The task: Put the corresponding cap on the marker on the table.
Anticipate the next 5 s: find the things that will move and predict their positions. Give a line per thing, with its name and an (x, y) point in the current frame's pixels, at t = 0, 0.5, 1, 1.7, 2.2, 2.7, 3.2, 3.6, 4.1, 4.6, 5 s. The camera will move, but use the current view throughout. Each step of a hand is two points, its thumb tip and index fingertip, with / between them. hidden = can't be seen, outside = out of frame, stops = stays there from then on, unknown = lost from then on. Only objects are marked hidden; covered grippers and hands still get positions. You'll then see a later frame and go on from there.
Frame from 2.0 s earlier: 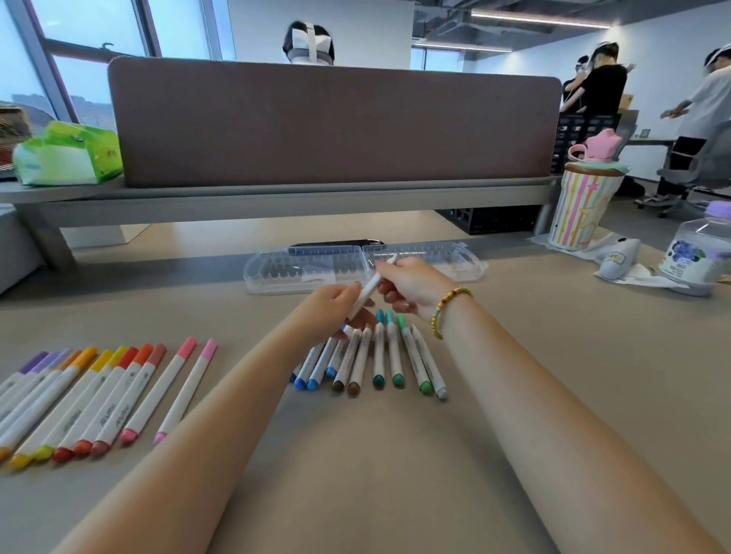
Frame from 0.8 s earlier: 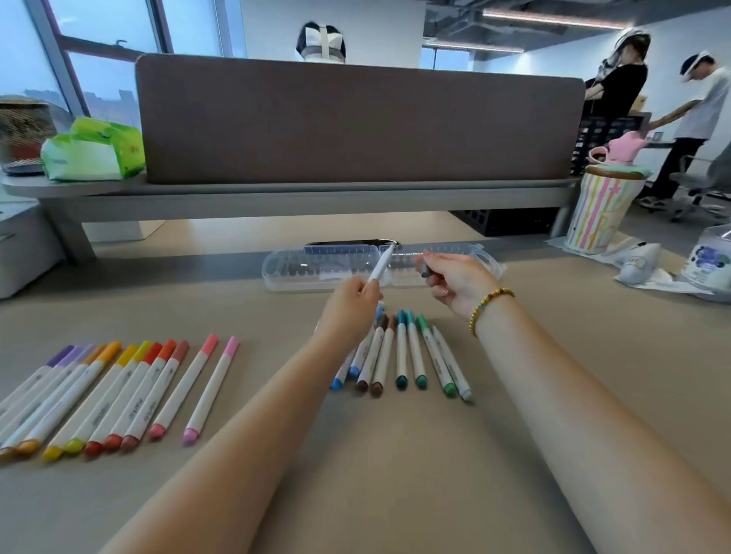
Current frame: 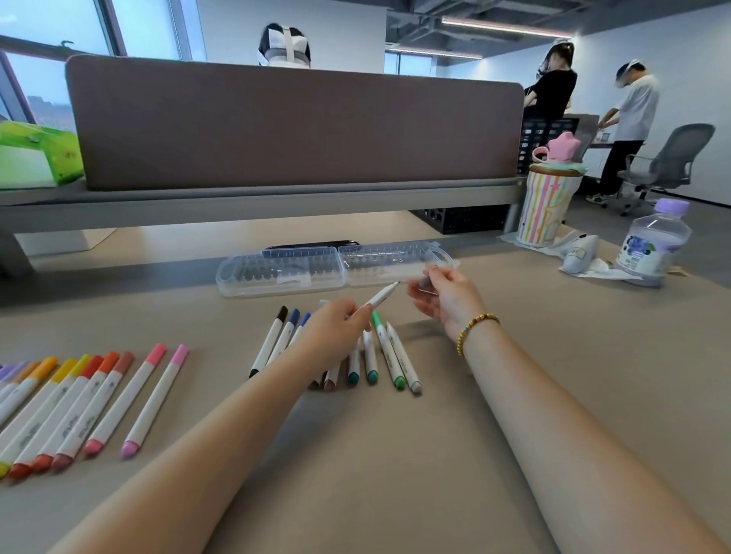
dark gray marker: (375, 302) (375, 303) (373, 295) (446, 349) (418, 349) stops
dark gray marker cap: (426, 282) (413, 282) (393, 281) (392, 304) (391, 321) stops
light gray marker: (403, 358) (403, 358) (403, 358) (403, 358) (401, 359) (393, 336) (316, 283) (288, 276) (309, 275) (328, 284) (327, 288)
light gray marker cap: hidden hidden hidden hidden hidden hidden hidden (326, 304) (340, 257) (363, 270) (349, 274)
left hand: (368, 301)/(369, 328) (369, 302)/(369, 329) (371, 290)/(372, 320) (332, 296)/(340, 308) (317, 290)/(327, 301) (320, 290)/(332, 302) (323, 286)/(326, 304) (292, 285)/(295, 301) (303, 275)/(305, 304) (320, 281)/(316, 311) (323, 281)/(321, 313)
right hand: (430, 270)/(422, 274) (413, 269)/(410, 284) (400, 264)/(383, 272) (415, 296)/(407, 288) (387, 325)/(403, 335) (385, 312)/(395, 321) (328, 256)/(325, 275) (320, 303)/(329, 308) (348, 259)/(334, 257) (367, 270)/(361, 271) (354, 264)/(340, 277)

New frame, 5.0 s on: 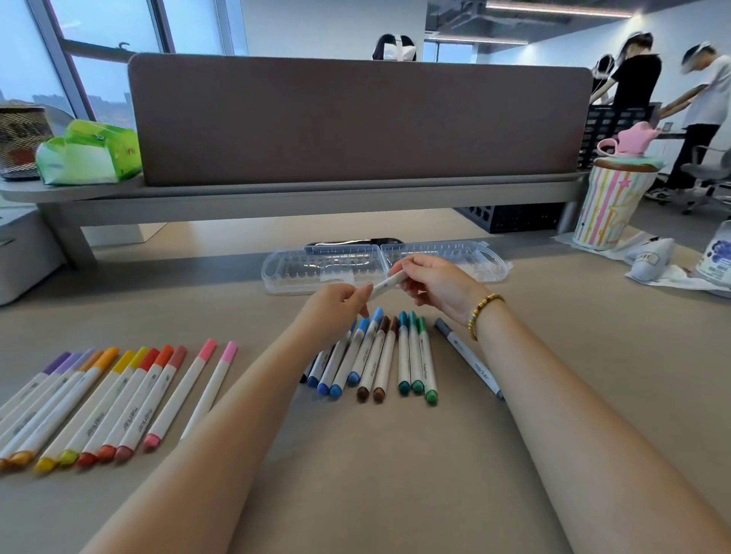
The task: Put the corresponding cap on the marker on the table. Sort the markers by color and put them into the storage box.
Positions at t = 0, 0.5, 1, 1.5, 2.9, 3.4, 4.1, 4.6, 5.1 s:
light gray marker: (377, 290) (388, 260) (482, 353) hidden (460, 347) stops
light gray marker cap: (400, 276) (406, 233) hidden hidden (437, 317) stops
dark purple marker: (27, 387) (27, 387) (27, 387) (27, 387) (27, 387) (8, 405) outside outside (161, 302)
light purple marker: (35, 394) (35, 394) (35, 394) (35, 394) (35, 394) (35, 394) (35, 394) (45, 386) (237, 290)
left hand: (372, 282)/(369, 315) (377, 261)/(388, 294) (336, 321)/(317, 318) (340, 327)/(328, 330) (152, 333)/(167, 299) (46, 379)/(18, 385) (24, 409)/outside (2, 402)/outside (179, 293)/(165, 315)
right hand: (403, 265)/(389, 279) (395, 230)/(394, 227) (455, 299)/(458, 323) (447, 305)/(452, 329) (250, 320)/(242, 320) (123, 361)/(118, 359) (60, 367)/(107, 366) (50, 391)/(72, 384) (235, 285)/(245, 294)

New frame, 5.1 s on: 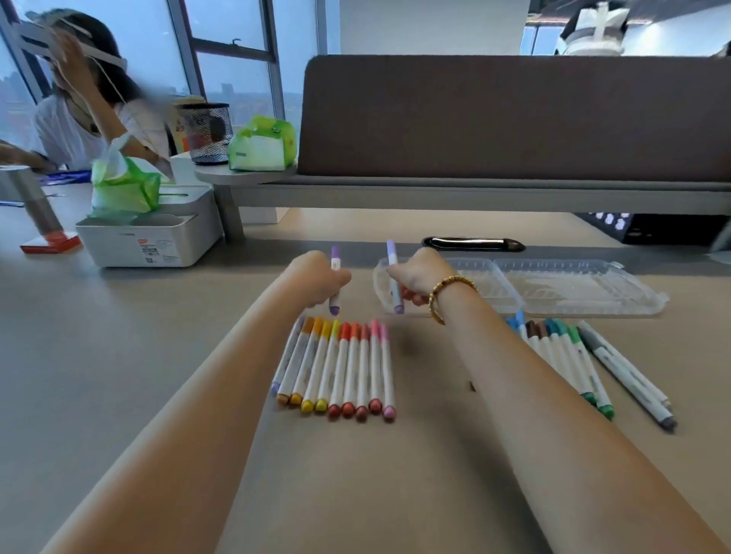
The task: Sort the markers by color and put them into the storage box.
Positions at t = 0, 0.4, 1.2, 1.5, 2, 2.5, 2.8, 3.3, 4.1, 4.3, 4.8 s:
dark purple marker: (335, 280) (399, 271) (396, 279) stops
light purple marker: (394, 276) (434, 273) (409, 279) (406, 277) (403, 285) (401, 284) (402, 276) stops
pale lavender marker: (288, 354) (288, 354) (288, 354) (288, 354) (288, 354) (288, 354) (288, 354) (281, 359) (250, 349) (266, 337) (407, 272)
tan orange marker: (296, 360) (296, 360) (296, 360) (296, 360) (296, 360) (296, 360) (296, 360) (296, 360) (301, 356) (306, 338) (447, 273)
left hand: (341, 273)/(330, 291) (396, 270)/(389, 282) (398, 278)/(397, 256) (384, 292)/(391, 267) (397, 289)/(394, 265) (394, 284)/(393, 268) (339, 271)/(322, 240) (295, 336)/(273, 341) (260, 340)/(248, 352) (274, 329)/(265, 346) (406, 268)/(394, 281)
right hand: (391, 271)/(398, 281) (428, 268)/(434, 276) (405, 255)/(409, 274) (405, 259)/(408, 280) (395, 266)/(397, 278) (398, 280)/(401, 279) (401, 273)/(402, 269) (301, 340)/(309, 333) (301, 338)/(314, 331) (310, 322)/(331, 334) (438, 267)/(443, 280)

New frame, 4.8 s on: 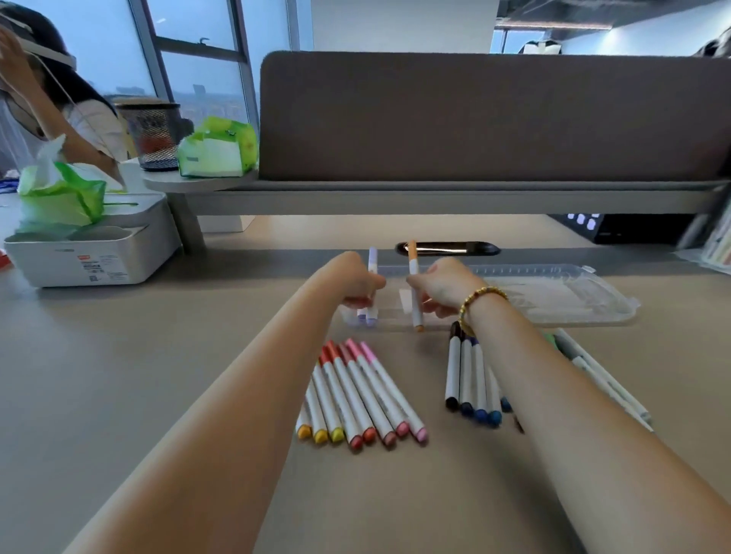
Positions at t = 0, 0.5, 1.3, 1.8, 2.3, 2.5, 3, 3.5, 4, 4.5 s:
tan orange marker: (415, 286) (409, 276) (394, 292) stops
orange marker: (303, 418) (303, 418) (303, 418) (303, 418) (303, 418) (303, 418) (280, 402) (261, 413) (355, 314) (406, 279)
yellow marker: (314, 409) (314, 409) (314, 409) (314, 409) (314, 409) (314, 409) (308, 395) (310, 393) (396, 312) (440, 275)
left hand: (375, 278)/(362, 293) (380, 276)/(371, 293) (386, 292)/(374, 295) (379, 297)/(374, 273) (336, 276)/(326, 270) (279, 308)/(262, 309) (287, 357)/(265, 367) (282, 360)/(261, 386) (353, 285)/(348, 308) (395, 268)/(392, 278)
right hand: (408, 276)/(414, 290) (404, 267)/(409, 275) (394, 278)/(395, 298) (390, 288)/(385, 280) (387, 289)/(379, 279) (354, 317)/(357, 299) (303, 371)/(326, 366) (311, 385)/(333, 382) (393, 312)/(399, 327) (434, 276)/(437, 286)

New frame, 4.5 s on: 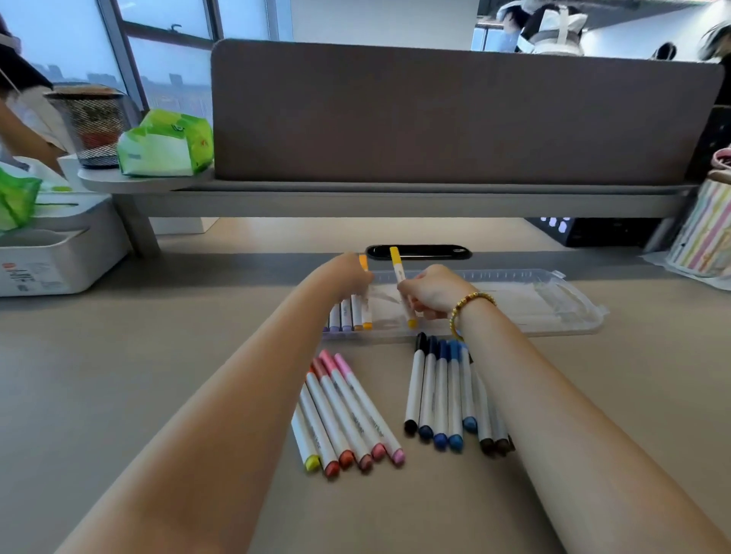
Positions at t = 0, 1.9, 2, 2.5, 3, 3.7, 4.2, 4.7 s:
yellow marker: (403, 287) (376, 302) (376, 303) (375, 303) (374, 288) stops
lime yellow marker: (303, 434) (303, 434) (303, 434) (303, 434) (298, 425) (230, 434) (323, 348) (385, 295)
red marker: (316, 425) (316, 425) (316, 425) (316, 425) (316, 425) (295, 399) (386, 332) (435, 279)
left hand: (358, 277)/(354, 288) (360, 301)/(356, 283) (355, 301)/(351, 281) (353, 297)/(352, 292) (291, 347)/(267, 350) (269, 379)/(246, 368) (323, 300)/(317, 328) (381, 270)/(375, 288)
right hand: (399, 286)/(402, 296) (376, 295)/(375, 303) (375, 292)/(378, 307) (381, 305)/(377, 303) (331, 350)/(333, 341) (297, 380)/(313, 371) (383, 316)/(387, 337) (428, 269)/(426, 282)

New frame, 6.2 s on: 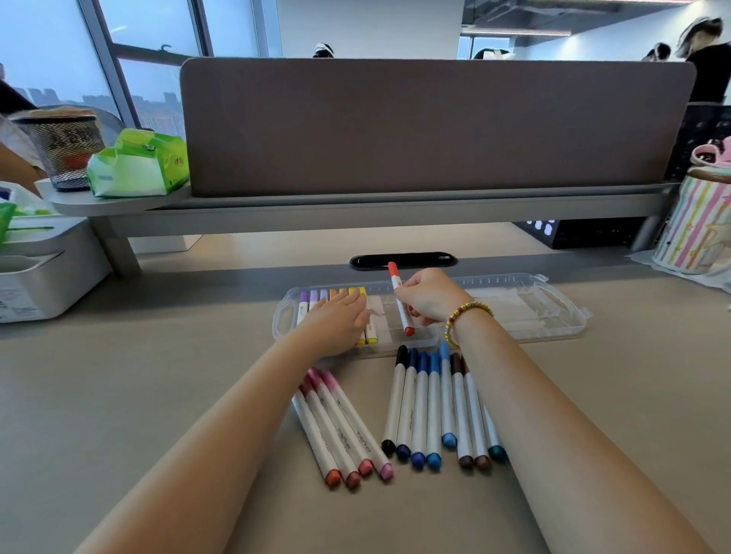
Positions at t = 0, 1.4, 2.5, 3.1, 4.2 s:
lime yellow marker: (368, 316) (361, 316) (352, 326) (352, 326) hidden
red marker: (401, 298) (370, 316) (367, 332) stops
orange-red marker: (314, 434) (314, 434) (243, 425) (270, 364) (386, 324)
dusty pink marker: (330, 434) (330, 434) (327, 433) (347, 379) (432, 284)
left hand: (364, 312)/(362, 291) (354, 308)/(358, 305) (281, 386)/(251, 386) (282, 321)/(272, 357) (387, 296)/(377, 282)
right hand: (393, 289)/(395, 300) (376, 315)/(367, 302) (308, 388)/(315, 399) (323, 355)/(350, 381) (427, 268)/(427, 288)

